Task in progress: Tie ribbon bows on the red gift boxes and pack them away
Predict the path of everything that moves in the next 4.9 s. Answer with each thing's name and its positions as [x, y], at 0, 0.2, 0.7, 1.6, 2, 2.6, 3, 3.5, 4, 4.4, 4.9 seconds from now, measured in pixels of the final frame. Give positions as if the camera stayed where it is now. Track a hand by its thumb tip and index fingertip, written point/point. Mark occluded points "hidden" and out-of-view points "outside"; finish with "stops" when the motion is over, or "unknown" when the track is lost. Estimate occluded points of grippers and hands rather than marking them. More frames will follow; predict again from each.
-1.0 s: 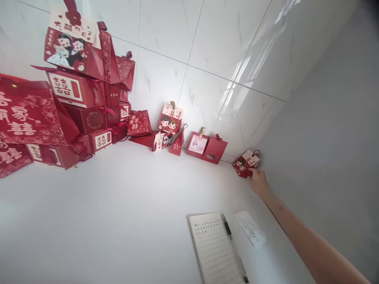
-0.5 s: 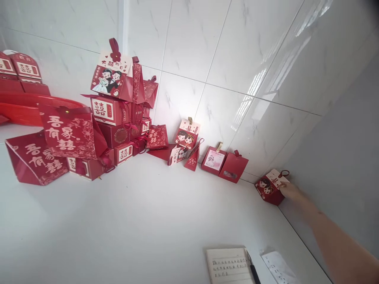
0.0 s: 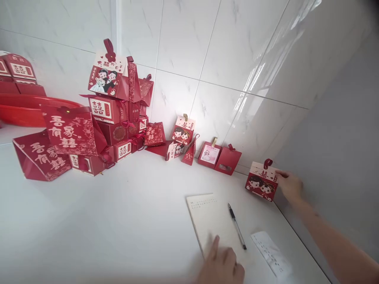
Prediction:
red gift box with cartoon couple and ribbon loop: [263, 183] [263, 187] [230, 244] [233, 273] [240, 283] outside outside outside outside outside outside
lined paper notebook: [215, 226] [213, 218] [219, 218] stops
black pen: [243, 236] [241, 229] [251, 232] [284, 245] stops

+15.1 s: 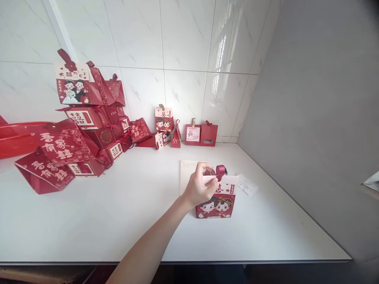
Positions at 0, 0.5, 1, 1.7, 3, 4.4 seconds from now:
left hand: [216, 180]/[212, 171] [216, 180]/[212, 171] [214, 182]/[213, 172] [221, 180]/[216, 172] [218, 177]/[229, 168] [217, 179]/[229, 168]

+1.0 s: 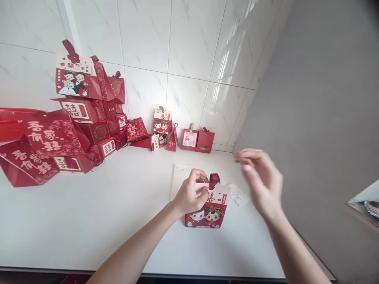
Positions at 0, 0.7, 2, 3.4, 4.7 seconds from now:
left hand: [206, 190]/[206, 180] [214, 188]/[209, 180] [211, 185]/[223, 177] [209, 187]/[222, 177] [210, 187]/[224, 181]
right hand: [243, 165]/[237, 158] [217, 183]/[215, 187] [218, 186]/[219, 187] [218, 188]/[221, 189] [217, 188]/[222, 190]

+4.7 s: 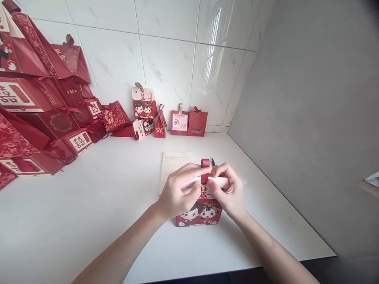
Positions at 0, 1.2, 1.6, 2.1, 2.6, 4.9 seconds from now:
right hand: [209, 180]/[215, 182] [209, 179]/[214, 182] [208, 179]/[213, 181] [209, 180]/[214, 183] [209, 179]/[215, 182] [251, 205]/[232, 204]

